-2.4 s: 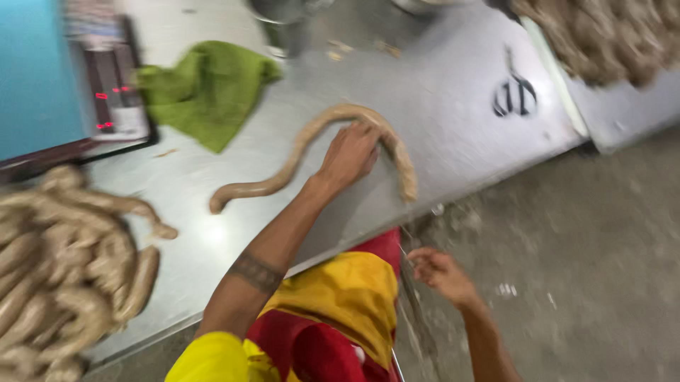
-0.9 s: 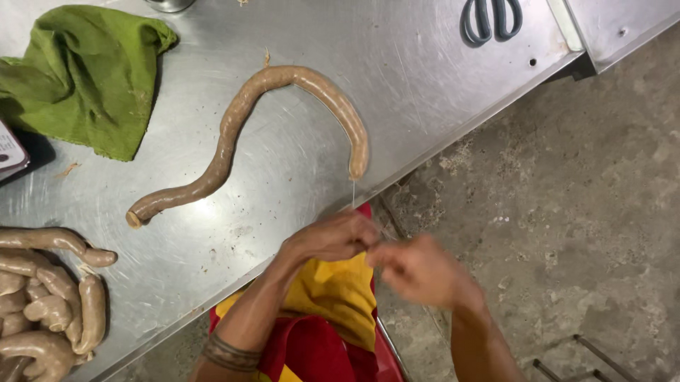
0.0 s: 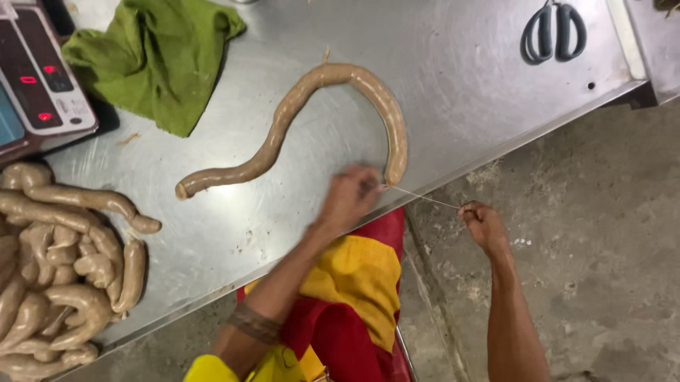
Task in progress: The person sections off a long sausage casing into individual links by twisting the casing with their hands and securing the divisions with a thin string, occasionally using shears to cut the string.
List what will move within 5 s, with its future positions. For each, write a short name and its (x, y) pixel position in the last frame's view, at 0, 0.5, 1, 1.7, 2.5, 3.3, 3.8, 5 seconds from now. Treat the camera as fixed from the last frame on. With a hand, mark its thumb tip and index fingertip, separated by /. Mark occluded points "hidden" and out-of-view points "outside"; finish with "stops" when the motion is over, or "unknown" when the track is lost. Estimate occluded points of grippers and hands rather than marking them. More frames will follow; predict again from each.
long tan sausage: (291, 103) (262, 143) (260, 164) (264, 154) (242, 171) (258, 193) (212, 196) (247, 190)
thin white string: (425, 197) (430, 190) (435, 182) hidden hidden (442, 189) hidden (430, 169)
left hand: (379, 190)/(376, 174) (134, 203)/(140, 189) (145, 271)/(131, 256) (405, 128)/(398, 121) (319, 152)/(307, 154) (251, 199)/(246, 193) (204, 231)/(186, 237) (373, 154)/(379, 116)
right hand: (467, 208)/(463, 216) (399, 145)/(415, 132) (400, 127)/(401, 110) (417, 134)/(413, 128) (446, 158)/(445, 154) (462, 166)/(462, 164) (417, 126)/(419, 123) (439, 124)/(461, 98)

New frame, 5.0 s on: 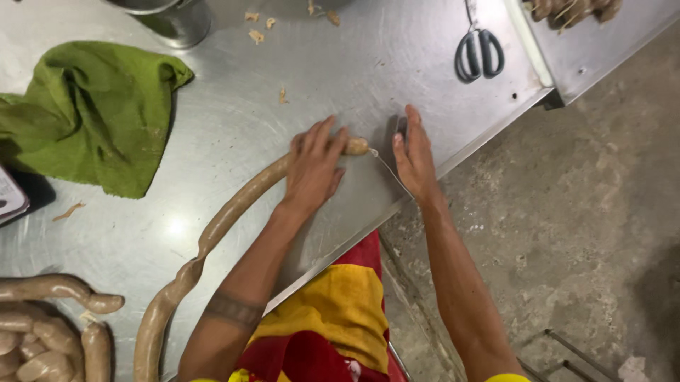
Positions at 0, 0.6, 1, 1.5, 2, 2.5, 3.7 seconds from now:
long tan sausage: (218, 226) (210, 211) (214, 220) (224, 222) (339, 134) (226, 226) (214, 235)
thin white string: (395, 176) (417, 192) (419, 144) (387, 203) (384, 189) (390, 190) (365, 227)
left hand: (340, 169)/(341, 133) (343, 126)/(343, 98) (332, 139)/(336, 89) (334, 134)/(333, 117) (325, 147)/(342, 141) (312, 132)/(311, 114) (294, 162)/(287, 148)
right hand: (396, 133)/(411, 106) (495, 275)/(486, 265) (482, 140)/(490, 124) (440, 277)/(430, 263) (482, 284)/(486, 285) (308, 200)/(318, 151) (432, 302)/(427, 291)

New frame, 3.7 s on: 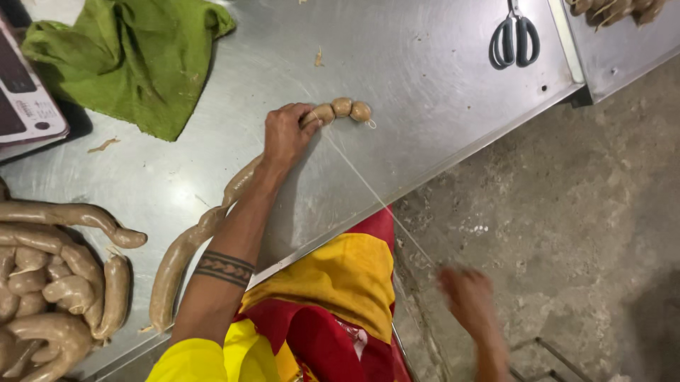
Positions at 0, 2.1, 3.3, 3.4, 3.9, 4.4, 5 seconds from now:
long tan sausage: (236, 186) (306, 130) (264, 167) (270, 169) (275, 162) (281, 178) (291, 181)
thin white string: (380, 202) (399, 156) (365, 158) (390, 151) (355, 258) (361, 180) (366, 246)
left hand: (321, 124)/(316, 110) (287, 164)/(300, 130) (281, 173)/(264, 127) (282, 171)/(262, 132) (272, 174)/(285, 159) (282, 190)/(275, 151) (278, 197)/(300, 190)
right hand: (439, 279)/(435, 268) (501, 194)/(516, 176) (412, 140)/(426, 122) (328, 146)/(331, 128) (465, 367)/(450, 357) (439, 151)/(444, 137) (503, 324)/(491, 317)

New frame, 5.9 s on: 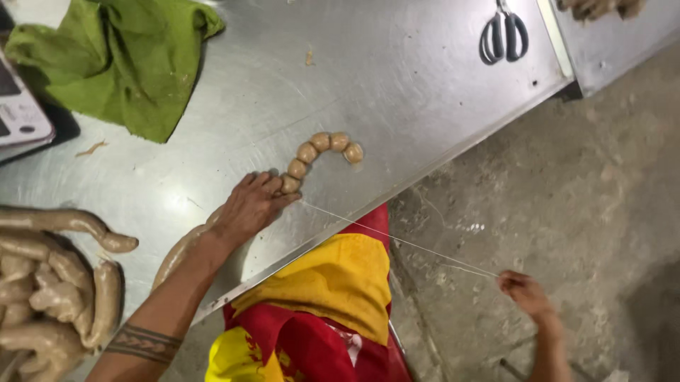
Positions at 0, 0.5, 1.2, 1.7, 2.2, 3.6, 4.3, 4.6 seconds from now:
long tan sausage: (287, 185) (253, 177) (271, 133) (289, 132) (290, 139) (269, 153) (278, 142) (278, 138)
thin white string: (398, 240) (347, 203) (375, 197) (401, 168) (375, 179) (380, 214) (354, 188) (380, 167)
left hand: (277, 202)/(297, 189) (279, 156)/(275, 162) (289, 142)/(311, 127) (292, 156)/(304, 126) (289, 129)/(265, 109) (285, 186)/(289, 193) (289, 152)/(272, 118) (276, 170)/(249, 130)
right hand: (497, 274)/(484, 267) (338, 116)/(340, 94) (454, 272)/(449, 267) (553, 224)/(564, 210) (308, 210)/(301, 176) (485, 254)/(473, 246) (405, 148)/(420, 132) (289, 163)/(277, 144)

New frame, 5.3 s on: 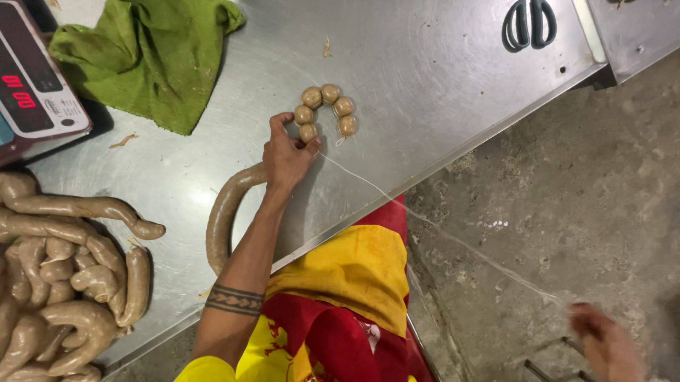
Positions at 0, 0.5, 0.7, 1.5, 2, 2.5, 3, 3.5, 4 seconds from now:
long tan sausage: (306, 136) (307, 133) (314, 137) (314, 133) (309, 132) (307, 138) (306, 127) (279, 141) (279, 141)
thin white string: (430, 224) (414, 242) (377, 222) (398, 227) (421, 245) (343, 182) (434, 222) (416, 216) (426, 203)
left hand: (316, 141)/(290, 119) (312, 141)/(300, 120) (322, 147)/(314, 129) (318, 153)/(325, 145) (312, 150)/(317, 144) (311, 154)/(315, 147) (308, 145)/(314, 138) (451, 182)/(466, 159) (449, 170)/(463, 166)
right hand: (578, 322)/(577, 313) (542, 279)/(537, 272) (462, 219)/(468, 194) (534, 310)/(523, 314) (607, 320)/(580, 310) (378, 197)/(383, 194) (470, 252)/(471, 239) (416, 247)/(410, 249) (407, 227)/(399, 229)

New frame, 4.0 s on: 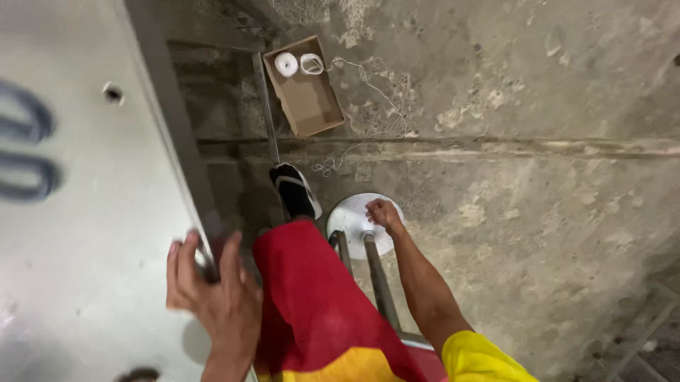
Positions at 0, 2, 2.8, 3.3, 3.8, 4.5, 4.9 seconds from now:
long tan sausage: (138, 376) (138, 376) (138, 376) (138, 376) (160, 363) (173, 352) (177, 349)
thin white string: (356, 146) (391, 150) (286, 373) outside outside outside outside
left hand: (232, 262)/(237, 242) (282, 326)/(256, 289) outside outside outside outside outside
right hand: (361, 195)/(358, 200) (350, 258)/(335, 244) (457, 337)/(439, 319) (263, 377)/(252, 370) (316, 301)/(293, 275) (162, 292)/(143, 251) outside

